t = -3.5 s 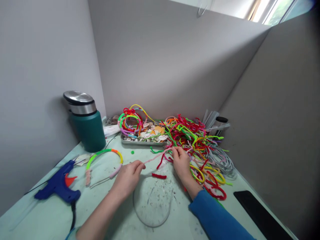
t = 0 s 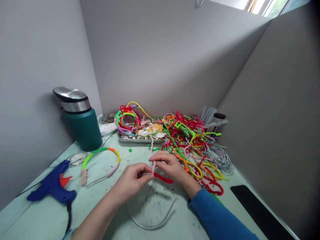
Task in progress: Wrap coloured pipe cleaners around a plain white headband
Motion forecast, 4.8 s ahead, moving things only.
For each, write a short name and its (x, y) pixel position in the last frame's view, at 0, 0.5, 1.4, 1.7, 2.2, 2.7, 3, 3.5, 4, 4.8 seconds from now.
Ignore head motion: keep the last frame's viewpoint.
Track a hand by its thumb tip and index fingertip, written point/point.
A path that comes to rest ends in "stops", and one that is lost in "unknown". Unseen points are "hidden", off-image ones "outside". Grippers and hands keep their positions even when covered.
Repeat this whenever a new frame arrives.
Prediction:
white headband with red-wrapped end: (146, 228) (145, 231) (146, 204) (146, 211) (142, 206) (141, 206) (140, 211) (142, 205) (143, 215) (143, 214)
pale pink pipe cleaner: (152, 151) (153, 151) (149, 166) (148, 167) (148, 160) (152, 159) (149, 165) (147, 163) (148, 164) (151, 136)
left hand: (154, 175)/(155, 177) (153, 175)/(151, 180) (146, 162)/(145, 167) (145, 160)/(147, 162) (140, 156)/(139, 162) (140, 158)/(139, 162) (143, 160)/(142, 164) (142, 159)/(143, 164) (146, 163)/(149, 167) (145, 162)/(147, 172)
right hand: (154, 163)/(149, 161) (154, 162)/(150, 160) (149, 170)/(145, 169) (148, 172)/(144, 174) (153, 162)/(152, 163) (157, 160)/(158, 162) (153, 169)/(154, 167) (153, 166)/(154, 168) (151, 166)/(150, 167) (150, 166)/(148, 165)

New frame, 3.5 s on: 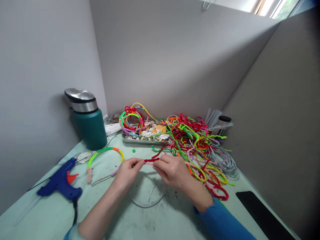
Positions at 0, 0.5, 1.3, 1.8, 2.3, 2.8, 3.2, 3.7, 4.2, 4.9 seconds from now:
white headband with red-wrapped end: (145, 205) (146, 215) (146, 214) (147, 215) (148, 215) (149, 215) (150, 217) (150, 218) (148, 217) (148, 216)
pale pink pipe cleaner: (150, 164) (151, 165) (155, 137) (155, 138) (151, 136) (144, 201) (171, 198) (148, 150) (137, 144) (133, 141)
left hand: (146, 160)/(146, 164) (149, 164)/(152, 168) (149, 162)/(150, 172) (150, 163)/(150, 172) (150, 164)/(148, 166) (150, 169)/(148, 169) (152, 169)/(150, 169) (154, 167)/(150, 168) (150, 164)/(146, 164) (150, 164)/(149, 169)
right hand: (156, 167)/(157, 169) (155, 167)/(153, 168) (154, 167)/(152, 166) (151, 168)/(149, 166) (152, 166)/(150, 166) (154, 168)/(149, 167) (156, 169)/(153, 171) (155, 169)/(154, 171) (155, 170)/(151, 168) (155, 168)/(152, 168)

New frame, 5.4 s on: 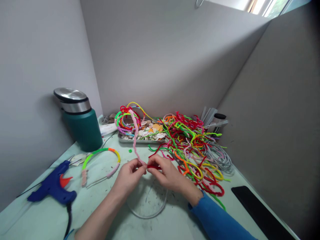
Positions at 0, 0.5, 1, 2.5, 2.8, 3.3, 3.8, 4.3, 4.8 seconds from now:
pale pink pipe cleaner: (137, 134) (146, 133) (184, 169) (178, 145) (169, 140) (146, 135) (156, 141) (143, 135) (149, 135)
left hand: (148, 166)/(146, 170) (150, 168)/(148, 174) (152, 167)/(153, 171) (155, 169)/(153, 173) (154, 167)/(152, 174) (151, 166)/(149, 169) (153, 169)/(150, 172) (150, 168)/(149, 171) (149, 170)/(148, 173)
right hand: (151, 170)/(149, 169) (149, 166)/(149, 163) (152, 166)/(152, 169) (153, 162)/(153, 164) (152, 163)/(153, 167) (151, 166)/(154, 173) (152, 170)/(154, 173) (154, 172)/(152, 173) (153, 173)/(153, 174)

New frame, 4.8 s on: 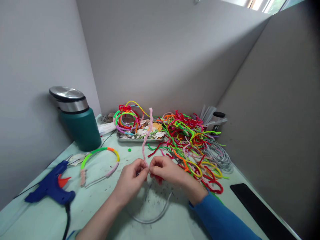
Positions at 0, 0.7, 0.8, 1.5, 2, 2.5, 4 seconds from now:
white headband with red-wrapped end: (145, 222) (143, 225) (143, 225) (143, 223) (144, 222) (144, 215) (148, 214)
pale pink pipe cleaner: (147, 134) (144, 133) (142, 132) (151, 135) (154, 135) (153, 135) (149, 163)
left hand: (148, 169)/(147, 172) (147, 168)/(146, 171) (147, 167)/(146, 170) (147, 167)/(149, 171) (147, 165)/(147, 169) (146, 167)/(152, 165) (148, 162)/(147, 170)
right hand: (152, 172)/(152, 173) (151, 175)/(151, 172) (151, 175)/(152, 172) (148, 174)/(151, 171) (150, 171)/(149, 171) (151, 168)/(151, 167) (159, 150)/(154, 157)

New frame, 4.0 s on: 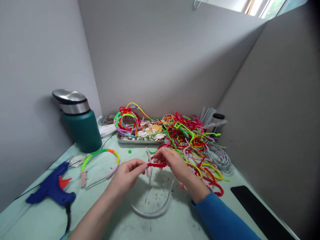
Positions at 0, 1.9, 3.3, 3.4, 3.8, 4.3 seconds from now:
white headband with red-wrapped end: (148, 215) (141, 204) (144, 212) (144, 212) (145, 211) (144, 209)
pale pink pipe cleaner: (150, 164) (147, 176) (176, 149) (180, 154) (178, 146) (181, 187)
left hand: (148, 164)/(148, 172) (144, 160)/(143, 165) (150, 165)/(150, 170) (151, 165)/(151, 170) (152, 167)/(153, 170) (147, 162)/(145, 171)
right hand: (159, 152)/(154, 159) (152, 183)/(152, 187) (149, 166)/(148, 167) (150, 164)/(149, 166) (150, 164)/(150, 167) (151, 173)/(147, 174)

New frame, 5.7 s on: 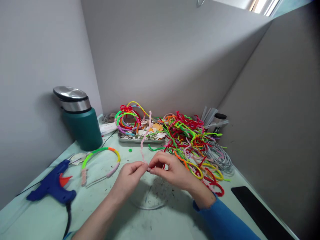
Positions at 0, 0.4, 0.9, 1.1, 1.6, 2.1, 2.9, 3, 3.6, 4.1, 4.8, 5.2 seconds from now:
white headband with red-wrapped end: (147, 208) (148, 208) (148, 208) (148, 208) (153, 220) (153, 211) (149, 210) (148, 211) stops
pale pink pipe cleaner: (145, 135) (147, 136) (153, 138) (157, 139) (165, 141) (169, 145) (168, 158) (168, 158) (169, 159) (172, 182) (175, 193) (178, 189)
left hand: (148, 164)/(144, 177) (151, 167)/(149, 177) (152, 167)/(149, 176) (150, 166)/(147, 176) (154, 170)/(148, 180) (153, 168)/(154, 171) (145, 158)/(143, 162) (145, 158)/(143, 163) (145, 159)/(142, 164) (146, 160)/(142, 166) (147, 162)/(144, 168) (148, 162)/(144, 168)
right hand: (151, 170)/(149, 170) (152, 175)/(153, 172) (151, 176)/(153, 174) (152, 171)/(153, 171) (152, 163)/(150, 163) (153, 161)/(154, 165) (151, 167)/(149, 167) (153, 167)/(150, 167) (157, 167)/(155, 173) (149, 175)/(147, 173) (148, 172)/(148, 174) (151, 173)/(146, 173)

